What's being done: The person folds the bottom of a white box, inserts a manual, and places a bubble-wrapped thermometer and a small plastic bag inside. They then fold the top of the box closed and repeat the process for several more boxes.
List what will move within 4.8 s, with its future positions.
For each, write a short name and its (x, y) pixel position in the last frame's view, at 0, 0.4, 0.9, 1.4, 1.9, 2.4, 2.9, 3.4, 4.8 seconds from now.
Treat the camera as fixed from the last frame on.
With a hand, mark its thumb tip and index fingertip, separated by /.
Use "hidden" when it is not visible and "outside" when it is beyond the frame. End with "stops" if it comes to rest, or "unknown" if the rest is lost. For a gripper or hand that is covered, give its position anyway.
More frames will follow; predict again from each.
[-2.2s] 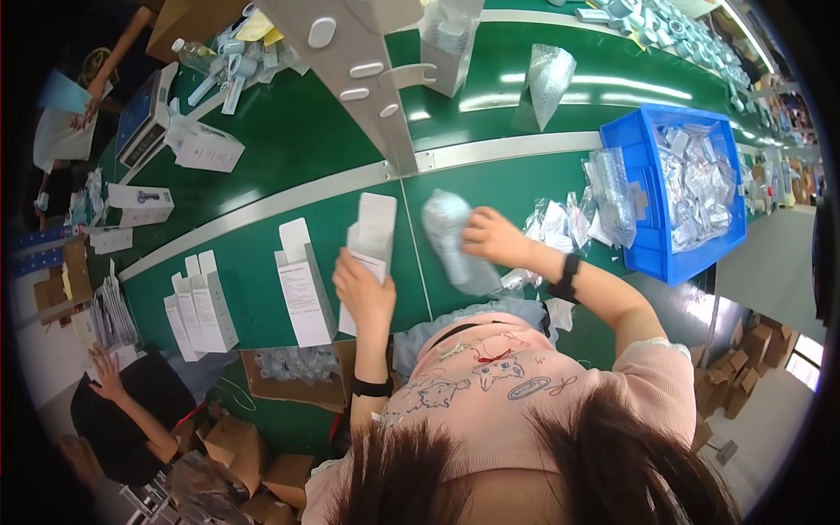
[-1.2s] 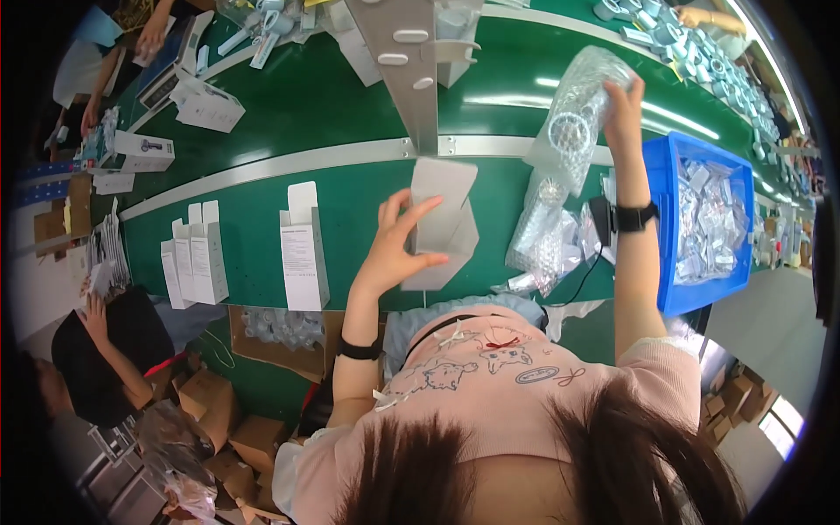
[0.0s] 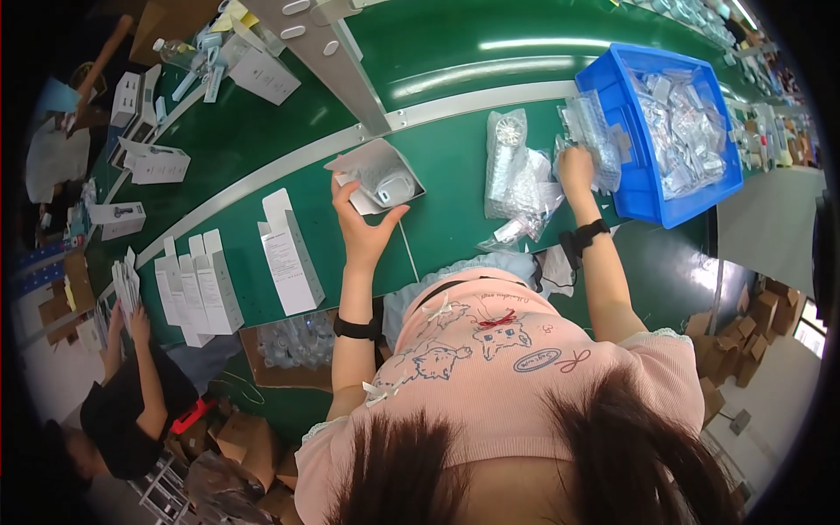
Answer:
white carton box: (378, 177) (378, 173) (366, 170) (380, 185) outside (261, 80) stops
white carton box: (290, 256) (290, 256) (290, 256) (290, 256) (346, 245) (343, 229) (399, 168) (421, 172) (369, 184)
bubble-wrapped thermometer: (387, 181) (385, 180) (385, 181) (385, 181) (450, 11) outside hidden hidden hidden
bubble-wrapped thermometer: hidden hidden hidden (469, 13) (451, 25) (439, 33) (454, 30) (467, 87) (370, 191)
small clear accessory bag: (570, 150) (519, 142) (383, 199) (400, 198) hidden hidden hidden hidden hidden
left hand: (403, 205)/(351, 183) (376, 186)/(364, 187) (364, 175)/(353, 175) (298, 214)/(257, 202) (359, 237)/(307, 210) (360, 243)/(315, 205) (407, 215)/(386, 161) (441, 200)/(385, 160) (361, 192)/(345, 192)
right hand: (558, 151)/(569, 150) (520, 131)/(543, 128) (404, 206)/(377, 200) (408, 209)/(397, 139) (469, 32)/outside (423, 14)/outside (454, 2)/outside (501, 67)/(532, 55) (545, 136)/(556, 117)

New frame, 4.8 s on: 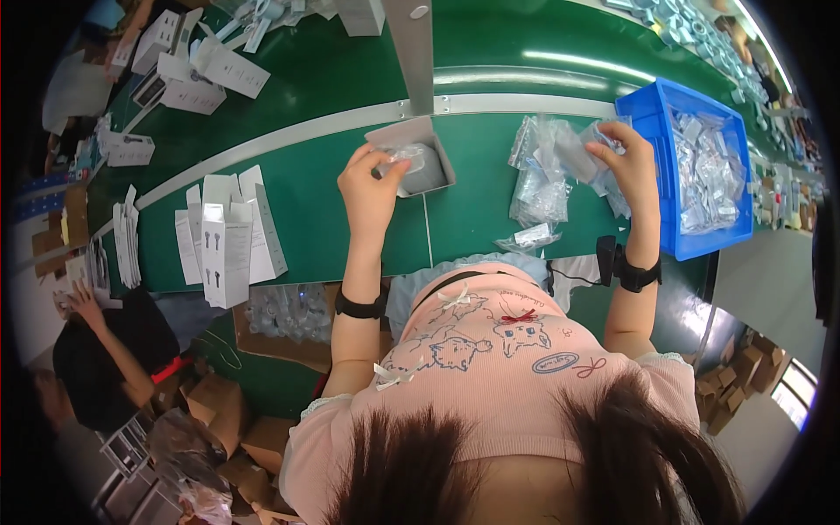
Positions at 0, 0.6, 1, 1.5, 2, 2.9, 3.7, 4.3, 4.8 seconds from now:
white carton box: (413, 157) (419, 153) (410, 157) (414, 166) (526, 36) (376, 29) stops
white carton box: (226, 243) (226, 243) (226, 243) (227, 230) (359, 198) (433, 138) (392, 157) (396, 165) (388, 156)
bubble-wrapped thermometer: (413, 164) (417, 164) (407, 168) (414, 163) (540, 42) (474, 21) hidden hidden hidden
bubble-wrapped thermometer: hidden hidden outside outside (525, 5) (532, 34) (399, 166) (393, 170) (386, 164)
small clear accessory bag: (577, 148) (523, 116) (413, 178) (426, 184) hidden hidden hidden hidden hidden
small clear accessory bag: (609, 184) (477, 178) (477, 178) (477, 178) (477, 178) (477, 178) (471, 184) (422, 191) (414, 174)
left hand: (403, 163)/(386, 161) (410, 160)/(394, 156) (404, 163)/(395, 157) (245, 245)/(200, 216) (384, 231)/(331, 187) (449, 203)/(422, 150) (422, 189)/(367, 170) (406, 178)/(393, 172) (396, 177)/(385, 170)
right hand: (590, 149)/(603, 134) (536, 108)/(545, 92) (438, 193)/(425, 178) (439, 197)/(433, 138) (544, 87)/(545, 27) (531, 32)/outside (477, 163)/(475, 140) (443, 198)/(440, 192) (430, 218)/(404, 201)

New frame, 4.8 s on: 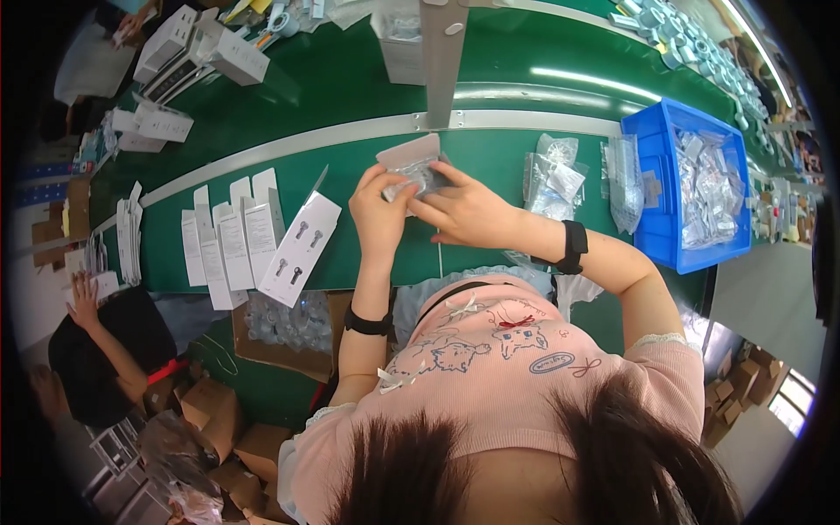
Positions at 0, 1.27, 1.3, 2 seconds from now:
white carton box: (413, 168) (607, 60) stops
white carton box: (299, 245) (462, 152) (463, 152) (505, 134)
bubble-wrapped thermometer: (412, 176) (601, 48) stops
small clear accessory bag: (560, 180) (560, 180) (558, 175) (600, 170)
left hand: (410, 190)/(400, 183) (466, 182)/(425, 137) (466, 181)/(424, 138) (499, 184)/(468, 141)
right hand: (442, 231)/(418, 213) (553, 169)/(571, 143) (549, 185)/(564, 160) (549, 186)/(530, 175)

